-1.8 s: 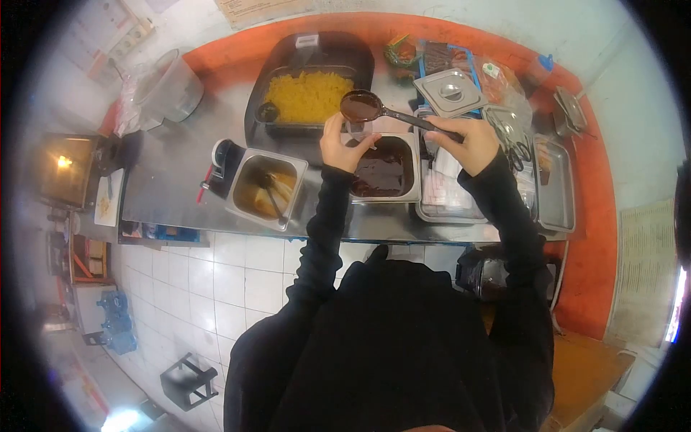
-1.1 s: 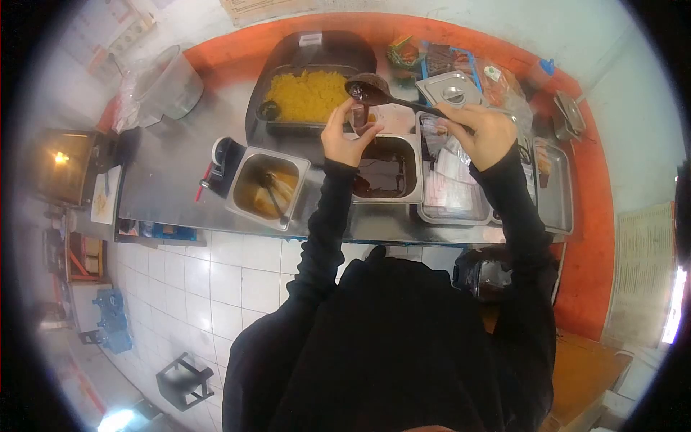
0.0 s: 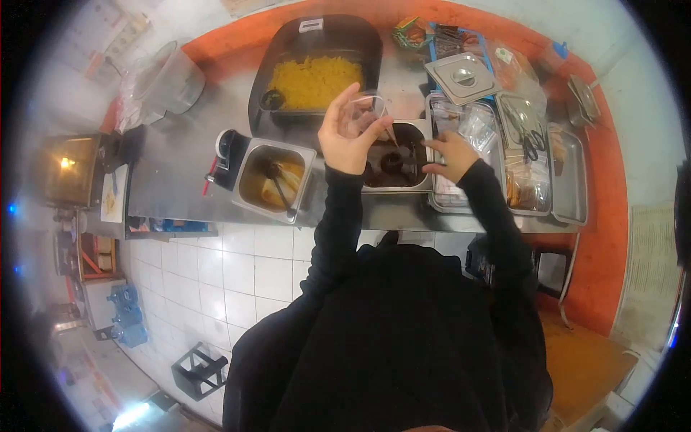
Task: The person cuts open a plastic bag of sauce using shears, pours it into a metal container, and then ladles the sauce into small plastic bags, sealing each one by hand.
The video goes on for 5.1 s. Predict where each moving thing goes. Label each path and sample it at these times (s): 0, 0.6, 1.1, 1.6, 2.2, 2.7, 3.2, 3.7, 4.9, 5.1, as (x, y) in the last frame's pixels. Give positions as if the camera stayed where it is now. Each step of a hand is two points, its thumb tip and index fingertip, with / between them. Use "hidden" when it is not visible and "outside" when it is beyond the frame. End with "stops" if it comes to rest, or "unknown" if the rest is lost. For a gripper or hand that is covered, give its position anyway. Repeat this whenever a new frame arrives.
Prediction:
small clear zip bag: (369, 117) (430, 161) (500, 210) (543, 245) (562, 186) (559, 162) stops
small clear zip bag: hidden hidden hidden hidden hidden hidden (466, 175) (516, 201) (491, 252) (478, 247)
left hand: (388, 123)/(357, 88) (416, 144)/(417, 139) (493, 207)/(491, 201) (543, 244)/(541, 240) (489, 210)/(490, 191) (475, 166)/(476, 156) (458, 170)/(460, 165) (507, 196)/(504, 185) (482, 254)/(481, 253) (469, 251)/(465, 248)
right hand: (426, 161)/(428, 142) (465, 153)/(462, 147) (520, 214)/(519, 206) (553, 243)/(557, 238) (569, 175)/(570, 174) (545, 146)/(549, 141) (472, 173)/(470, 168) (527, 201)/(526, 197) (497, 256)/(502, 255) (483, 241)/(487, 238)

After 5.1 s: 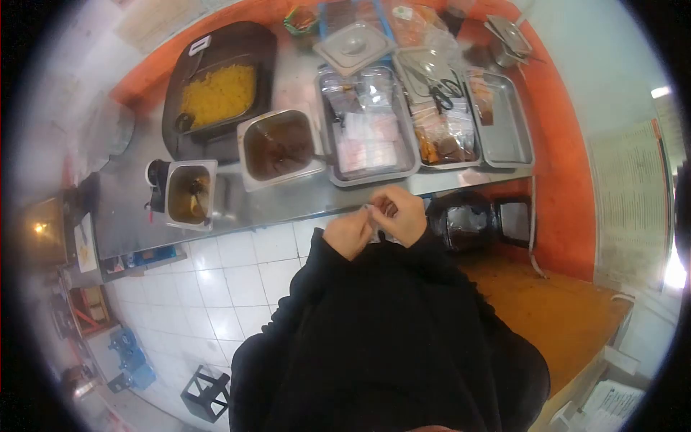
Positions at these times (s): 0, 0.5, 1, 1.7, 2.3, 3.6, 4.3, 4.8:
black ladle: (302, 154) (302, 154) (302, 154) (285, 143) (282, 154) (281, 147) (277, 123) (277, 90)
small clear zip bag: (373, 215) (318, 213) (291, 188) (201, 206) (183, 210) (179, 218) (165, 164) (221, 132)
left hand: (366, 221)/(363, 218) (306, 203)/(307, 200) (289, 189)/(288, 164) (208, 205)/(188, 191) (188, 211)/(168, 202) (175, 220)/(161, 208) (177, 159)/(156, 150) (233, 128)/(213, 120)
right hand: (374, 208)/(377, 203) (318, 206)/(316, 194) (294, 185)/(290, 172) (291, 145)/(296, 142) (291, 155)/(297, 155) (290, 153)/(293, 149) (294, 139)/(299, 128) (305, 109)/(309, 98)

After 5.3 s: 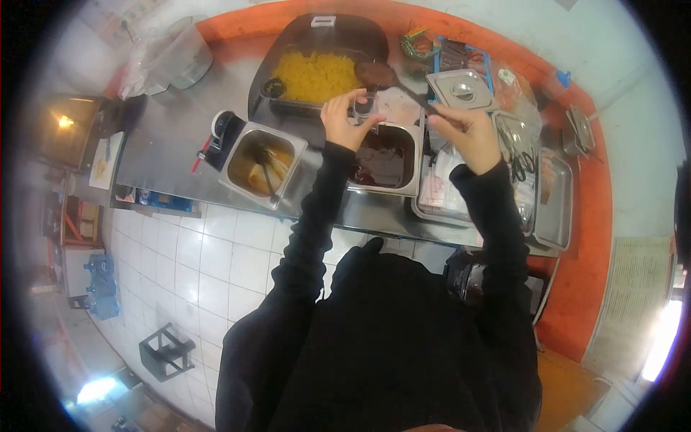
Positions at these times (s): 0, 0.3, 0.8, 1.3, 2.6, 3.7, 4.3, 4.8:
black ladle: (407, 92) (402, 101) (400, 93) (394, 85) (398, 173) stops
small clear zip bag: (364, 109) (363, 108) (362, 102) (358, 96) (398, 121) (510, 233) (531, 279) (559, 230)
left hand: (381, 117)/(362, 96) (382, 116)/(359, 99) (380, 109)/(354, 93) (376, 103)/(350, 83) (418, 136)/(393, 95) (506, 220)/(506, 219) (536, 273)/(540, 271) (494, 249)/(501, 224)
right hand: (433, 119)/(432, 109) (426, 125)/(428, 114) (429, 116)/(430, 102) (435, 111)/(431, 98) (415, 158)/(430, 138) (530, 238)/(532, 234) (546, 279)/(550, 276) (566, 225)/(567, 225)

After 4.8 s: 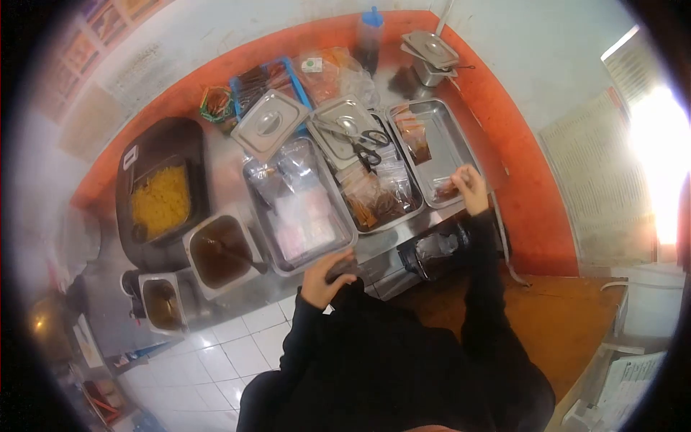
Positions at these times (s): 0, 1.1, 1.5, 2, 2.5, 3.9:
small clear zip bag: (448, 187) (422, 152) stops
small clear zip bag: hidden (295, 217) (300, 231) (328, 271) (341, 305) (370, 312)
left hand: (355, 278)/(348, 250) (274, 271)/(271, 258) (272, 284)/(270, 273) (309, 276)/(309, 274) (347, 304)/(339, 307) (371, 317)/(368, 314)
right hand: (451, 178)/(453, 177) (302, 228)/(296, 213) (308, 227)/(312, 227) (349, 273)/(352, 255) (351, 315)/(355, 306) (374, 315)/(375, 304)

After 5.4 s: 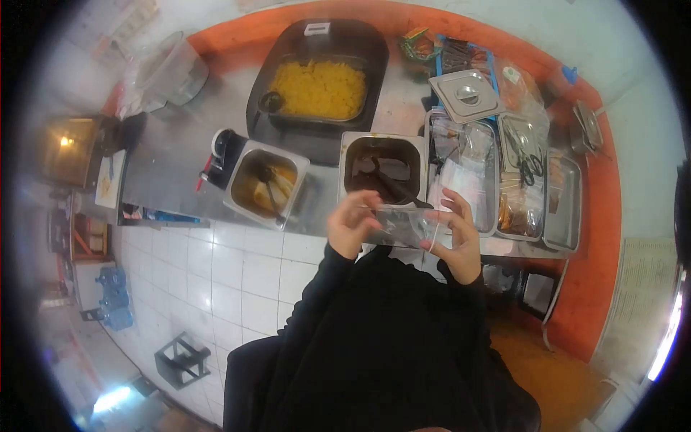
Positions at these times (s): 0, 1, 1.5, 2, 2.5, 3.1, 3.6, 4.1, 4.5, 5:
black ladle: (397, 189) (394, 175) (394, 190) (398, 187) (399, 182) (396, 173) (408, 159) (395, 172) (384, 182) (398, 179)
small clear zip bag: (408, 227) (297, 196) (260, 206) (254, 206) (214, 208) (176, 281) (247, 303) (316, 316) (361, 320) (358, 272)
left hand: (380, 219)/(375, 208) (312, 201)/(290, 175) (272, 205)/(249, 188) (267, 207)/(241, 190) (201, 213)/(195, 194) (154, 295)/(156, 266) outside/(109, 424) unknown
right hand: (420, 248)/(427, 219) (404, 187)/(409, 181) (410, 196)/(413, 197) (409, 192)/(413, 193) (410, 181)/(415, 182) (406, 175)/(405, 172) (419, 166)/(417, 159) unknown

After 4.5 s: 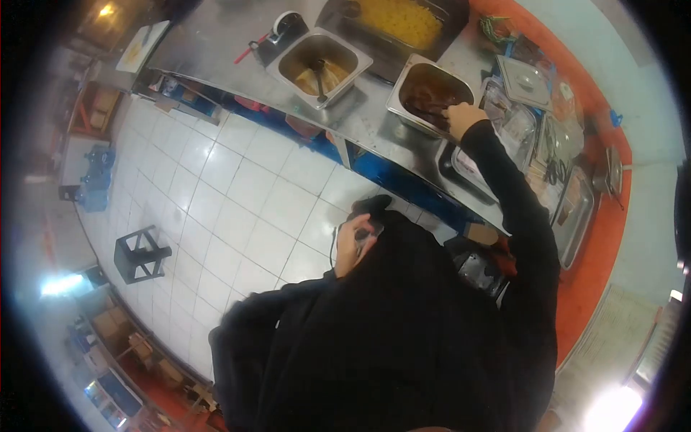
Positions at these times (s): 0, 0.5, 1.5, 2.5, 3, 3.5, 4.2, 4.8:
black ladle: (434, 110) (449, 109) (437, 105) (516, 82) (512, 46) (498, 46) (492, 32) (497, 30)
small clear zip bag: (365, 232) (382, 178) (303, 50) (415, 38) (453, 53) (451, 43) (451, 30) (451, 30)
left hand: (373, 235)/(366, 218) (394, 182)/(379, 161) (297, 40)/(272, 30) (425, 44)/(415, 22) (464, 64)/(457, 37) (462, 54)/(445, 29) (463, 42)/(441, 3) (460, 39)/(443, 2)
right hand: (453, 119)/(453, 117) (464, 113)/(465, 112) (445, 116)/(447, 110) (529, 122)/(533, 116) (530, 82)/(532, 74) (518, 80)/(520, 71) (523, 72)/(522, 60) (524, 69)/(525, 56)

